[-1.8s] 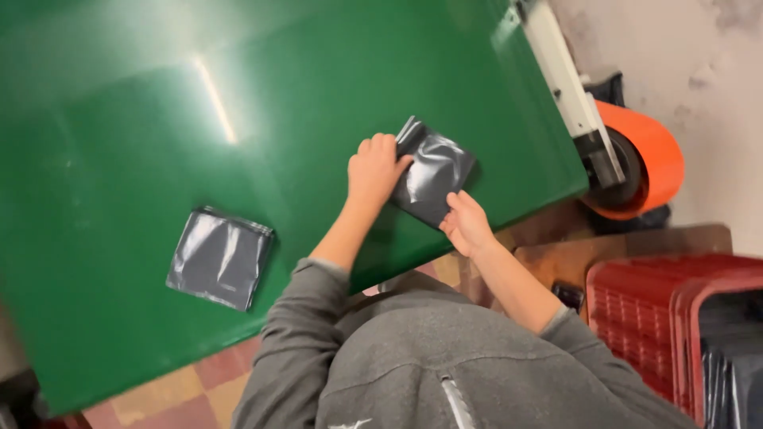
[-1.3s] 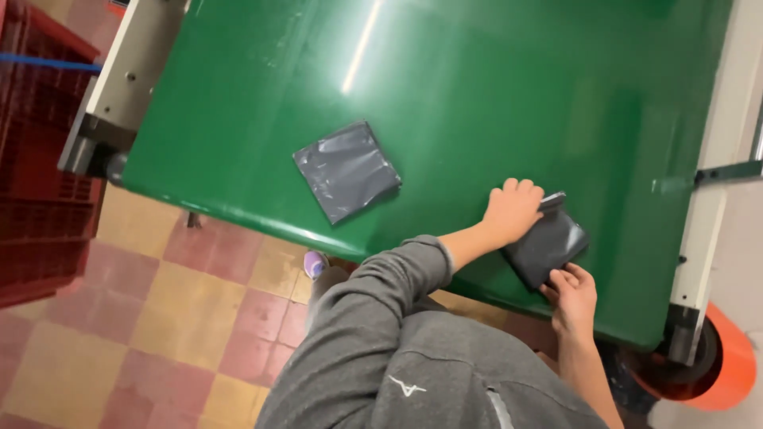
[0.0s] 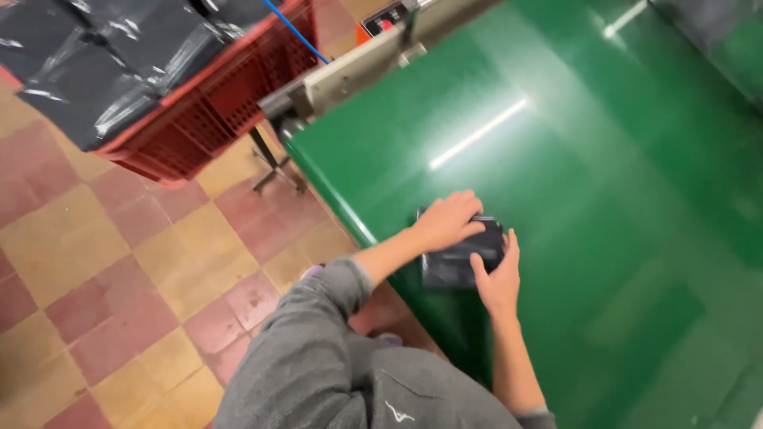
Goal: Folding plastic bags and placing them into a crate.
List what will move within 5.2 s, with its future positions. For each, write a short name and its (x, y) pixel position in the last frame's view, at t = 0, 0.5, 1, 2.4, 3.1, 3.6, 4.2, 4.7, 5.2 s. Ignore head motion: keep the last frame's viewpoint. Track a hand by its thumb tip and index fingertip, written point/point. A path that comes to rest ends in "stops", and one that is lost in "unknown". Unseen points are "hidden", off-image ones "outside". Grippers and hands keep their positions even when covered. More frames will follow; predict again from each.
dark gray plastic bag: (461, 254) (154, 31) outside hidden hidden hidden hidden hidden hidden
dark gray plastic bag: hidden hidden hidden (562, 183) (484, 205) (505, 204) (484, 201) (497, 211) (501, 219)
left hand: (480, 232)/(474, 216) (66, 50)/(34, 28) (81, 127)/(70, 115) (406, 321)/(410, 312) (418, 289)/(427, 284) (381, 218)/(387, 213) (492, 124)/(489, 115) (478, 135)/(490, 166) (449, 193)/(463, 159)
right hand: (474, 255)/(512, 231) (226, 37)/(222, 13) outside (473, 360)/(480, 346) (432, 305)/(471, 287) (459, 337)/(479, 318) (546, 205)/(576, 197) (539, 210)/(551, 203) (496, 272)/(499, 268)

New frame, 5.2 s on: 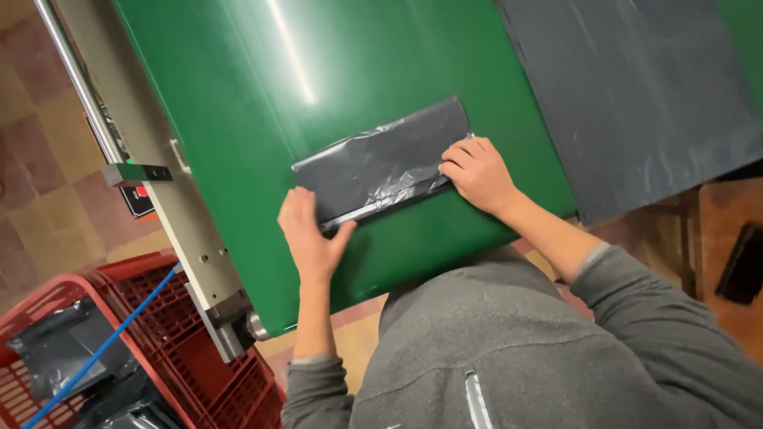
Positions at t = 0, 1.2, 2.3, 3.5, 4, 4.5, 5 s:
dark gray plastic bag: (384, 164) (402, 192) (402, 192) (402, 192) (402, 192) (402, 192) hidden
dark gray plastic bag: (635, 95) (635, 95) (544, 75) (593, 58) (604, 93) (638, 107) (400, 212)
left hand: (342, 215)/(304, 191) (593, 266)/(628, 225) (480, 36)/(470, 41) (562, 127)/(556, 122) (588, 57)/(571, 88) (598, 128)/(584, 120) (376, 206)/(359, 207)
right hand: (449, 170)/(444, 168) (664, 255)/(694, 207) outside (619, 116)/(606, 84) (644, 116)/(641, 114) (636, 129)/(646, 97) (425, 222)/(420, 203)

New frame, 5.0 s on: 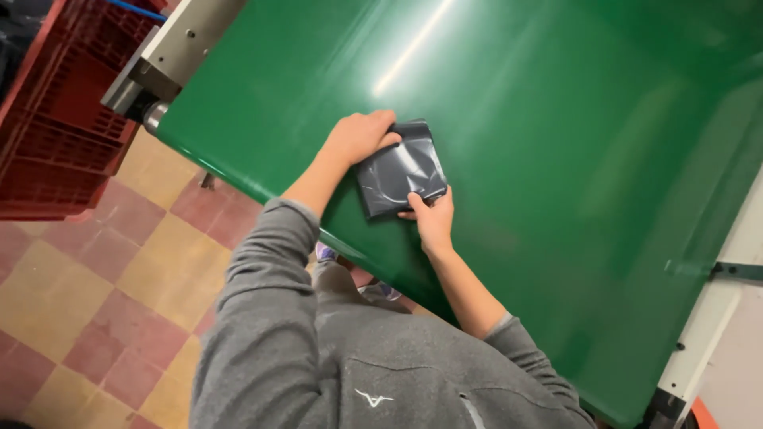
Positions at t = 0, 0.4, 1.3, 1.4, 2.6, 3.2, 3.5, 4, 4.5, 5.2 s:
dark gray plastic bag: (402, 169) (399, 181) outside outside outside hidden hidden hidden hidden hidden
dark gray plastic bag: hidden hidden hidden hidden hidden outside outside outside (83, 55) (349, 120)
left hand: (399, 138)/(388, 124) (409, 157)/(399, 136) outside outside outside (254, 262)/(259, 230) (267, 258)/(275, 238) (273, 220)/(295, 169) (238, 200)/(254, 189) (341, 45)/(343, 42)
right hand: (411, 192)/(424, 178) (407, 199)/(428, 183) outside outside (138, 158)/(132, 138) (289, 286)/(305, 260) (291, 266)/(315, 239) (285, 229)/(317, 196) (320, 249)/(315, 239) (441, 128)/(449, 122)

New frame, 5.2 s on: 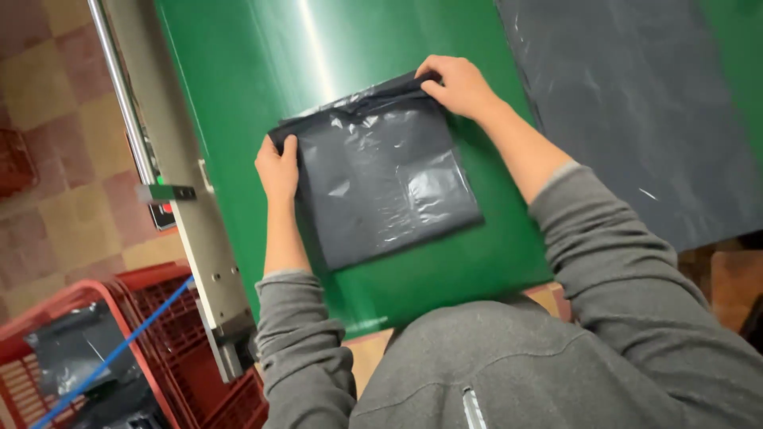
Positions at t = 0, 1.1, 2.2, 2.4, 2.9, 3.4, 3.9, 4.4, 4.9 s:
dark gray plastic bag: (379, 173) (388, 203) (411, 206) (400, 217) stops
dark gray plastic bag: (632, 113) (632, 113) (632, 113) (632, 113) (712, 90) (575, 154) (576, 164) (563, 161) (647, 175)
left hand: (290, 134)/(288, 131) (311, 216)/(286, 194) (391, 206)/(361, 211) (543, 286)/(551, 236) (631, 238)/(633, 227) (472, 117)/(471, 113) (474, 146)/(457, 146) (542, 166)/(531, 150) (529, 213)/(495, 197)
right hand: (423, 86)/(422, 74) (446, 214)/(439, 211) (453, 237)/(444, 224) (576, 288)/(580, 257) (746, 218)/(743, 188) (605, 68)/(603, 56) (570, 83)/(571, 69) (553, 79)/(546, 71) (686, 188)/(681, 183)

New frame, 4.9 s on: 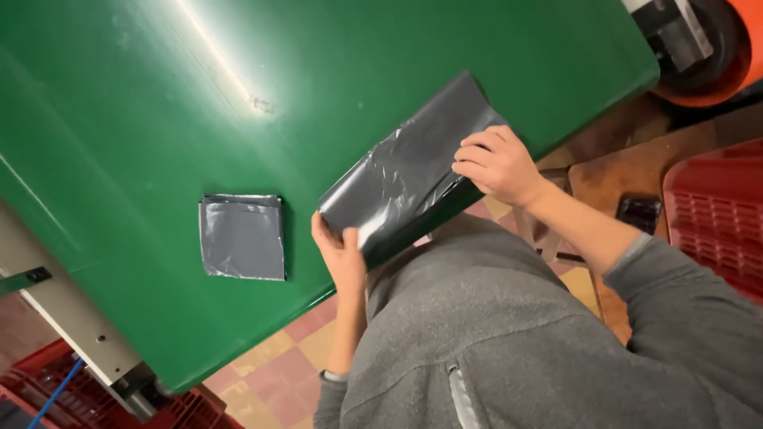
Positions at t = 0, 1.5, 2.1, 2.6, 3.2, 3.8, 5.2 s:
dark gray plastic bag: (414, 170) (438, 176) (281, 219) (245, 304) outside outside hidden
left hand: (344, 224)/(324, 211) (407, 194)/(396, 184) (253, 210)/(228, 208) (213, 311)/(198, 305) outside outside (263, 363)/(213, 341)
right hand: (466, 173)/(459, 169) (456, 187)/(459, 168) (309, 223)/(314, 196) (238, 299)/(195, 257) outside outside (287, 367)/(269, 340)

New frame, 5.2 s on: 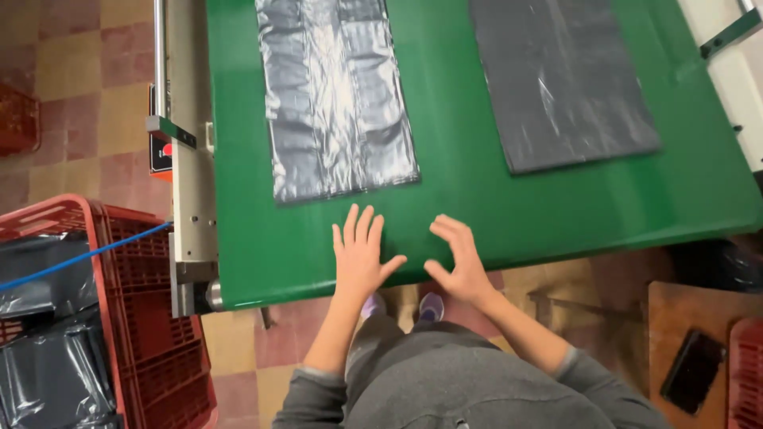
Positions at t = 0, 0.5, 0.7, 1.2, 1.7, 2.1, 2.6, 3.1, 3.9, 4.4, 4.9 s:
dark gray plastic bag: (335, 93) (341, 158) (344, 168) (364, 139) (371, 157) (366, 151) (365, 170) (375, 167) (422, 188) (437, 200) (437, 200)
dark gray plastic bag: (560, 77) (560, 77) (560, 77) (560, 77) (560, 77) (560, 77) (560, 77) (560, 77) (560, 77) (560, 77) (747, 115)
left hand: (403, 259)/(378, 217) (407, 269)/(405, 255) (398, 280)/(401, 267) (299, 145)/(299, 145) (304, 108)/(296, 111) (358, 141)/(354, 133) (279, 140)/(329, 146) (340, 220)/(335, 199) (398, 181)/(380, 184) (598, 273)/(630, 256) (609, 232)/(612, 224)
right hand: (430, 265)/(433, 229) (423, 263)/(425, 211) (432, 262)/(423, 246) (437, 131)/(440, 117) (395, 93)/(401, 64) (395, 98)/(392, 85) (409, 131)/(405, 123) (419, 190)/(412, 177) (435, 216)/(440, 217) (602, 293)/(587, 279) (762, 223)/outside

